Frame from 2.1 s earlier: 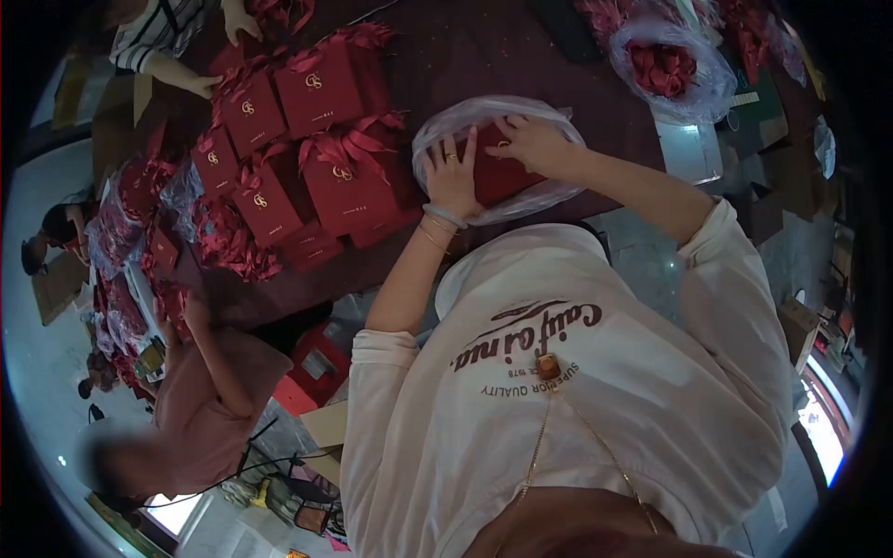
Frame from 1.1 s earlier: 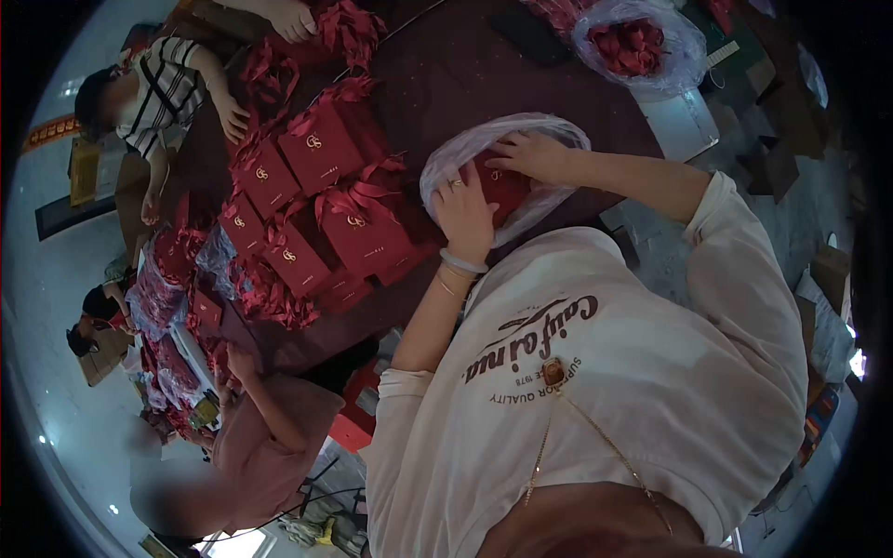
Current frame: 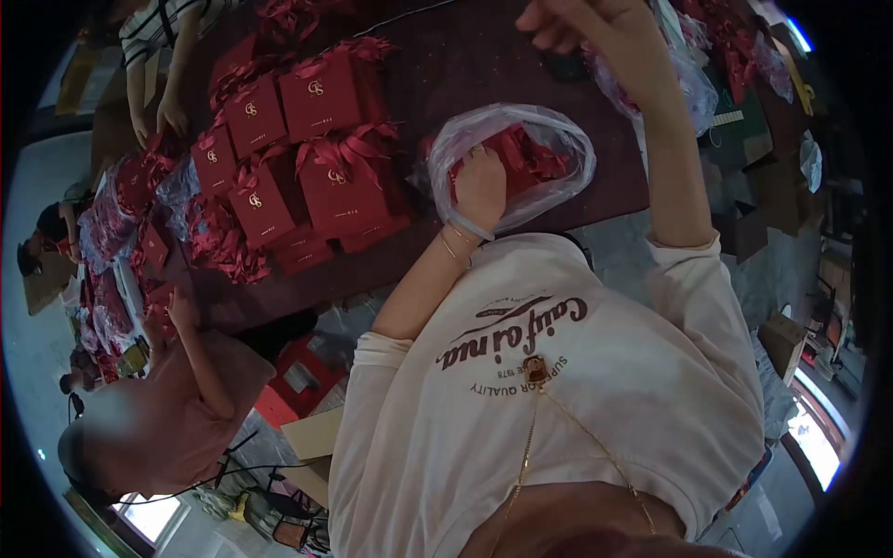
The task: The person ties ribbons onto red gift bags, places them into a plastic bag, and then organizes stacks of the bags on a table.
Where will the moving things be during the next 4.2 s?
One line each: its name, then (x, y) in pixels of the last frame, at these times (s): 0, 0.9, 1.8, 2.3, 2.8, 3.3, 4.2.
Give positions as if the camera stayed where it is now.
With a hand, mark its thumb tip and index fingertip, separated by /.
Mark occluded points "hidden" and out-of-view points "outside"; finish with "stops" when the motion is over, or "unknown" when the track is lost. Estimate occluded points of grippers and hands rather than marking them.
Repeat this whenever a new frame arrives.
left hand: (489, 171)/(485, 161) (581, 221)/(601, 186) (583, 219)/(562, 187) (576, 195)/(557, 174) (332, 259)/(334, 251) (360, 247)/(362, 242) (349, 240)/(373, 244)
right hand: (545, 18)/(521, 14) (614, 172)/(627, 180) (539, 88)/(537, 99) (490, 18)/(481, 30) (558, 30)/(566, 25) (532, 53)/(570, 45) (343, 137)/(330, 112)

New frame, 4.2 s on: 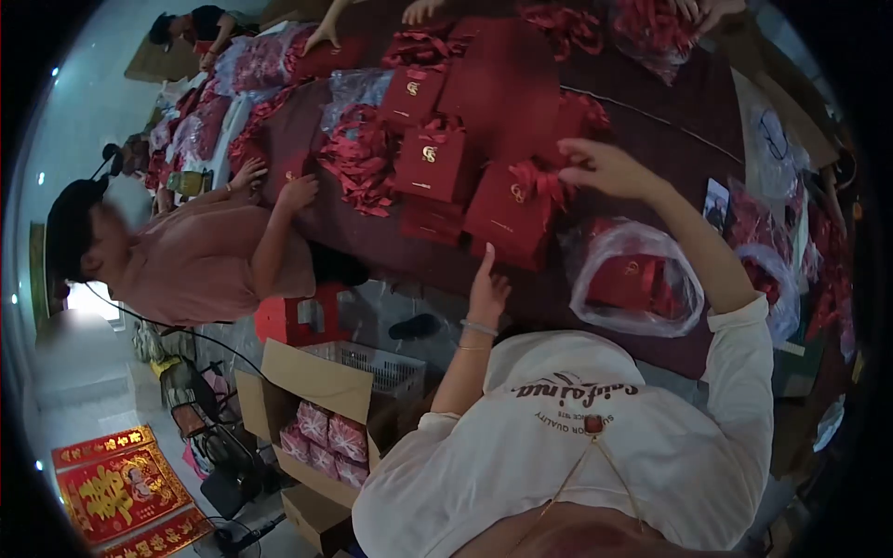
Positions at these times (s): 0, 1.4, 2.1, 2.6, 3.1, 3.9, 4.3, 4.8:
stack of red gift bags with ribbons: (515, 209) (477, 272) (504, 274) (504, 269) (495, 272) (496, 277) (496, 276) (500, 286)
left hand: (488, 248)/(491, 263) (459, 301)/(443, 274) (477, 288)/(479, 249) (472, 291)/(476, 259) (469, 293)/(471, 264) (465, 292)/(471, 271) (468, 282)/(472, 251) (468, 277)/(480, 259)
right hand: (567, 176)/(563, 148) (497, 288)/(514, 221) (512, 301)/(514, 277) (518, 303)/(518, 283) (555, 317)/(560, 305) (529, 276)/(529, 281) (514, 288)/(535, 297) (530, 300)/(535, 293)

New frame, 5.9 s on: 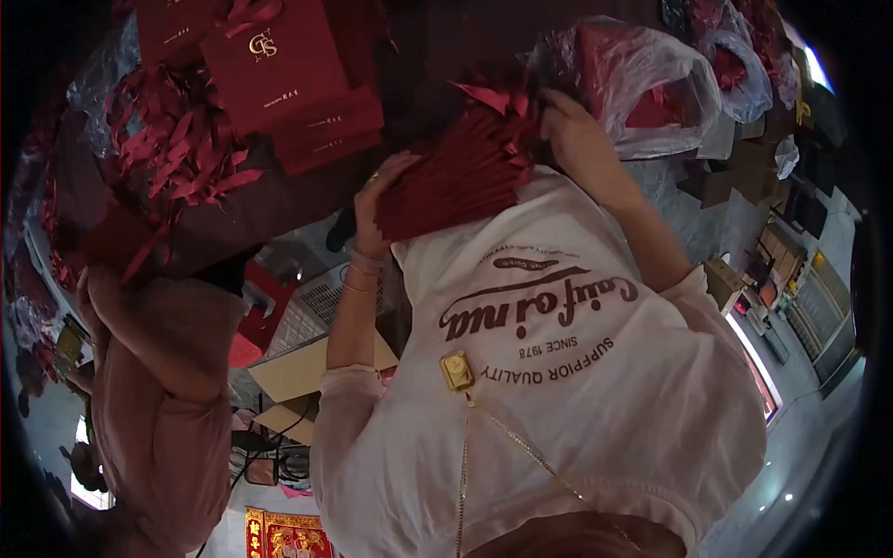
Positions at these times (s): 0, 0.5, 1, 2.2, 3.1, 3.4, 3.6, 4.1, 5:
stack of red gift bags with ribbons: (458, 170) (468, 156) (478, 150) (501, 155) (506, 148) (506, 145) (507, 142) (499, 146) (492, 160)
left hand: (412, 194)/(414, 164) (427, 181)/(416, 147) (447, 163)/(438, 134) (407, 142)/(389, 87) (433, 152)/(422, 143) (450, 163)/(446, 146) (449, 161)/(450, 146) (420, 151)/(424, 139) (464, 158)/(410, 112)
right hand: (554, 127)/(544, 119) (528, 88)/(487, 72) (527, 101)/(482, 64) (553, 102)/(521, 66) (550, 89)/(524, 74) (550, 76)/(528, 61) (549, 74)/(531, 55) (549, 73)/(530, 63) (502, 103)/(488, 79)

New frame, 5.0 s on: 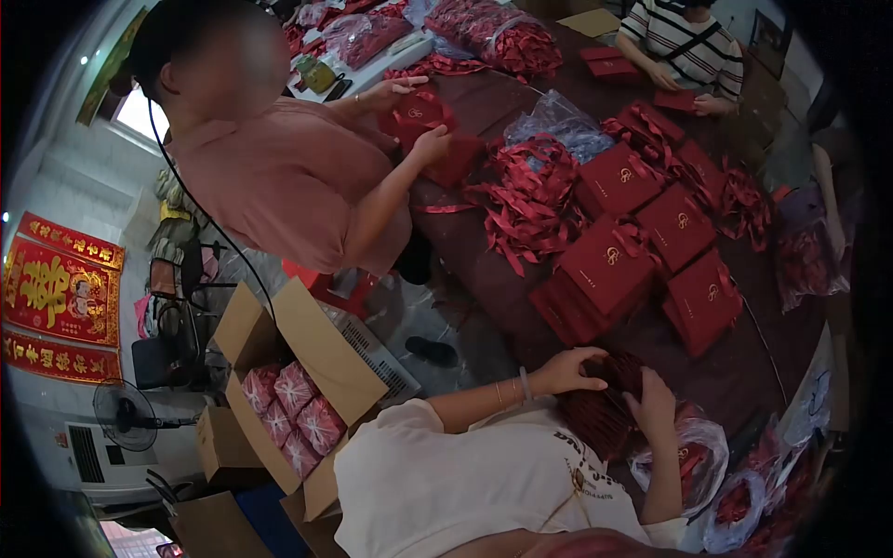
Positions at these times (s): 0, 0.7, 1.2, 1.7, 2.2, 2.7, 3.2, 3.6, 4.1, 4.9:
left hand: (602, 387)/(605, 351) (601, 391)/(597, 377) (597, 392)/(596, 362) (600, 352)/(619, 345) (586, 341)/(611, 340) (604, 361)/(614, 343) (610, 374)/(624, 350) (619, 343)/(621, 337) (602, 366)/(607, 375) (595, 365)/(614, 375)
right hand: (634, 389)/(642, 375) (679, 383)/(683, 368) (625, 406)/(632, 388) (675, 385)/(655, 380) (668, 407)/(658, 384) (666, 408)/(655, 385) (661, 412)/(642, 394) (664, 417)/(659, 391) (653, 418)/(643, 396) (651, 430)/(645, 409)

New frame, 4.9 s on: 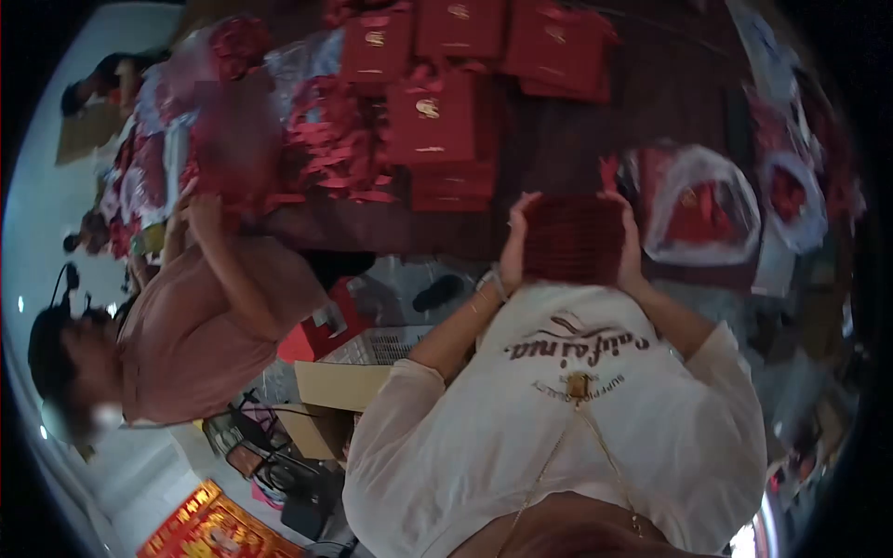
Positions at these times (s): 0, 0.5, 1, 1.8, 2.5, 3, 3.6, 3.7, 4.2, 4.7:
stack of red gift bags with ribbons: (573, 240) (568, 241) (570, 242) (566, 221) (562, 220) (565, 227) (566, 228) (564, 225) (568, 231) (563, 244)
left hand: (511, 211)/(542, 197) (512, 215)/(528, 198) (517, 210)/(536, 198) (502, 196)/(516, 170) (504, 197)/(509, 170) (512, 199)/(511, 172) (518, 202)/(515, 172) (513, 205)/(510, 173) (506, 203)/(510, 174) (489, 209)/(527, 214)
right hand: (630, 211)/(607, 195) (632, 206)/(609, 194) (613, 209)/(596, 195) (613, 187)/(595, 168) (612, 199)/(592, 186) (623, 198)/(597, 182) (618, 195)/(594, 180) (616, 196)/(594, 180) (616, 197)/(596, 183) (603, 219)/(586, 218)

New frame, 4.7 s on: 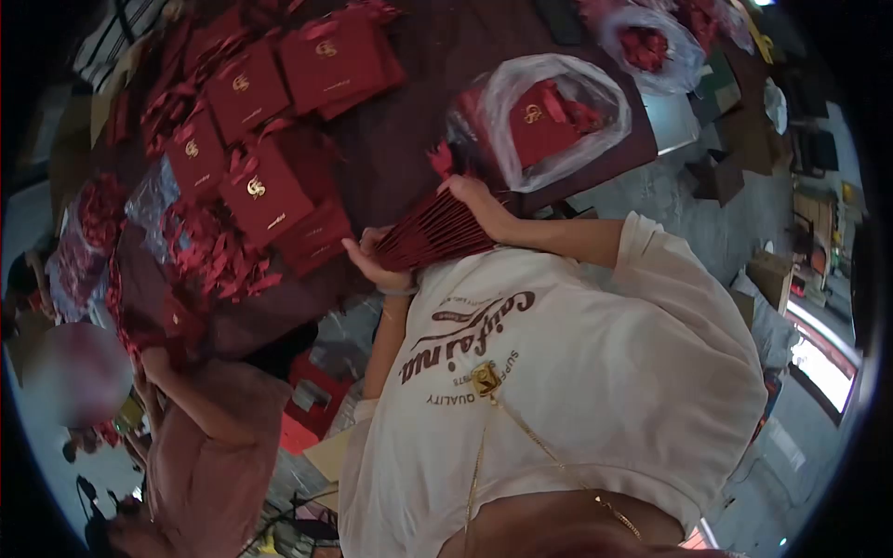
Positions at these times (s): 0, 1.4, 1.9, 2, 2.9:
stack of red gift bags with ribbons: (435, 230) (423, 227) (376, 259) (411, 243) (362, 274)
left hand: (357, 239)/(391, 222) (415, 248)/(397, 225) (348, 271)/(328, 244) (291, 296)/(326, 259) (337, 300)/(303, 298)
right hand: (452, 188)/(441, 195) (449, 233)/(442, 193) (416, 260)/(412, 181) (505, 194)/(455, 142) (478, 189)/(475, 174)

